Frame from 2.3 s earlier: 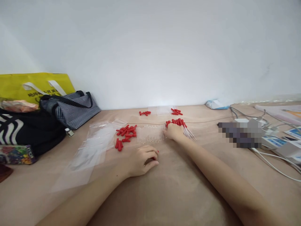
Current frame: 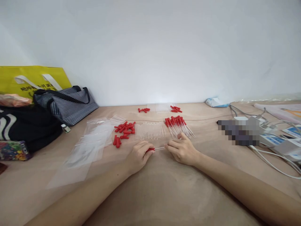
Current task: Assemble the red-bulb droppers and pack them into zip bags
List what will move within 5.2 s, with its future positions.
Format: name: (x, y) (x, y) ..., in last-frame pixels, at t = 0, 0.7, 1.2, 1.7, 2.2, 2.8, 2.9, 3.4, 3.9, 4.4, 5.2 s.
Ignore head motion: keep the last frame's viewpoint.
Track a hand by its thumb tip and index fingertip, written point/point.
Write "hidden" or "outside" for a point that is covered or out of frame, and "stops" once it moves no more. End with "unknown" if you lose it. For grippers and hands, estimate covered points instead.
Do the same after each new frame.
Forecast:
red rubber bulb: (150, 149) (152, 151) (150, 151) (151, 151) (153, 153) (150, 153) (149, 152) (150, 148) (172, 120) (170, 121) hidden
clear dropper tube: (161, 148) (160, 151) (161, 150) (161, 149) (161, 152) (160, 151) (160, 151) (161, 150) (176, 128) hidden hidden
left hand: (154, 150)/(154, 152) (155, 152)/(156, 153) (156, 151)/(153, 153) (155, 152)/(153, 154) (155, 153)/(154, 155) (155, 153)/(154, 154) (155, 153)/(154, 154) (153, 149)/(154, 144) (153, 150)/(153, 151) (152, 150)/(153, 152) (127, 129)/(127, 131)
right hand: (170, 148)/(167, 150) (164, 151)/(163, 153) (165, 149)/(164, 150) (168, 149)/(164, 149) (164, 150)/(169, 157) (162, 151)/(163, 156) (161, 151)/(162, 156) (163, 150)/(165, 152) (175, 124)/(175, 124) (170, 125)/(171, 125) (166, 126)/(164, 129)

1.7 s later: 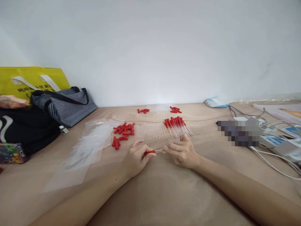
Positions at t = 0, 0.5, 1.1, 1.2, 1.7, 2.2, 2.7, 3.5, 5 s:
red rubber bulb: (150, 153) (152, 154) (149, 154) (149, 154) (150, 150) (172, 121) (170, 121) hidden hidden
clear dropper tube: (160, 151) (161, 153) (160, 152) (160, 152) (161, 152) (175, 129) hidden hidden hidden
left hand: (154, 153)/(152, 156) (154, 154)/(153, 156) (155, 154)/(154, 155) (155, 154)/(154, 156) (153, 150)/(153, 145) (152, 151)/(153, 153) (152, 151)/(153, 153) (126, 130)/(126, 132) (152, 144)/(154, 143)
right hand: (167, 150)/(164, 151) (164, 151)/(168, 159) (161, 152)/(162, 157) (161, 153)/(162, 157) (162, 151)/(164, 154) (175, 125)/(175, 124) (170, 125)/(171, 126) (165, 127)/(164, 129) (166, 147)/(163, 147)

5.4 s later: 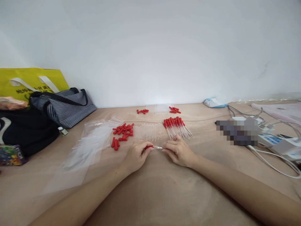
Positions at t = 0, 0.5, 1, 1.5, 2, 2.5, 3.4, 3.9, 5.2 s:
red rubber bulb: (150, 146) (150, 153) (150, 150) (150, 152) (150, 152) (180, 123) hidden hidden hidden
red rubber bulb: hidden hidden hidden hidden hidden hidden (116, 145) (116, 145) (149, 146)
left hand: (152, 148)/(153, 149) (155, 152)/(154, 154) (155, 152)/(155, 153) (153, 152)/(150, 156) (153, 154)/(154, 153) (152, 153)/(152, 152) (149, 151)/(150, 150) (120, 146)/(115, 146) (152, 148)/(154, 147)
right hand: (164, 150)/(163, 152) (163, 151)/(162, 152) (162, 150)/(160, 152) (163, 150)/(163, 152) (163, 152)/(163, 152) (180, 125)/(180, 123) (162, 128)/(164, 130) (163, 129)/(164, 131) (166, 149)/(161, 147)

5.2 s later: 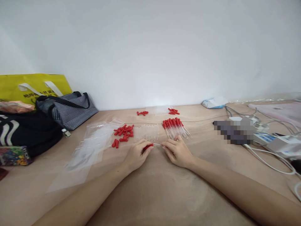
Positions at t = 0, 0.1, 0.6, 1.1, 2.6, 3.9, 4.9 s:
red rubber bulb: (149, 146) (148, 146) (150, 149) (150, 154) (161, 126) (158, 126) (158, 126)
clear dropper tube: (159, 144) (160, 146) (160, 148) (160, 153) hidden hidden (161, 134)
red rubber bulb: hidden hidden hidden hidden hidden (136, 137) (147, 145)
left hand: (152, 147)/(154, 146) (152, 147)/(154, 146) (152, 149)/(154, 150) (155, 156)/(156, 157) (148, 150)/(147, 149) (135, 136)/(133, 139) (148, 147)/(151, 145)
right hand: (165, 148)/(160, 147) (164, 149)/(160, 147) (167, 149)/(159, 148) (164, 153)/(161, 156) (163, 131)/(162, 130) (161, 132)/(163, 134) (166, 145)/(167, 147)

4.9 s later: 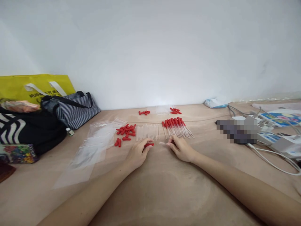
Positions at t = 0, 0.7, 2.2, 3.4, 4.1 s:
red rubber bulb: (150, 144) (150, 145) (153, 153) (165, 124) hidden
clear dropper tube: (165, 144) (160, 144) (161, 152) (168, 131) hidden
left hand: (151, 146)/(153, 144) (152, 146)/(155, 145) (157, 153)/(158, 156) (149, 147)/(147, 148) (149, 148)/(147, 148)
right hand: (168, 144)/(169, 146) (165, 147)/(162, 148) (164, 151)/(162, 154) (167, 128)/(166, 128) (163, 130)/(164, 131)

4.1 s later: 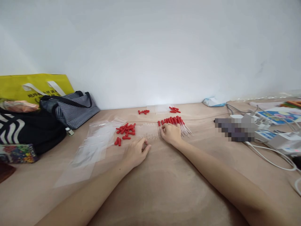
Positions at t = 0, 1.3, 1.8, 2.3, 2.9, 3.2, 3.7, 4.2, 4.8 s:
red rubber bulb: (127, 138) (148, 143) (149, 146) (149, 145) (150, 147) (150, 149) (151, 150) (151, 149) (156, 132)
clear dropper tube: hidden (163, 144) (161, 144) (160, 143) (160, 146) (160, 147) (160, 149) (159, 148) (163, 137)
left hand: (149, 146)/(147, 146) (147, 144)/(147, 145) (153, 146)/(153, 146) (154, 146)/(154, 145) (153, 148)/(155, 148) (154, 149)/(155, 151) (155, 151)/(156, 152) (156, 150)/(156, 152) (152, 144)/(150, 137)
right hand: (163, 129)/(163, 130) (169, 146)/(172, 143) (165, 142)/(167, 143) (165, 143)/(165, 144) (165, 147)/(166, 149) (167, 146)/(167, 151) (163, 148)/(165, 152) (159, 146)/(163, 153) (166, 140)/(166, 143)

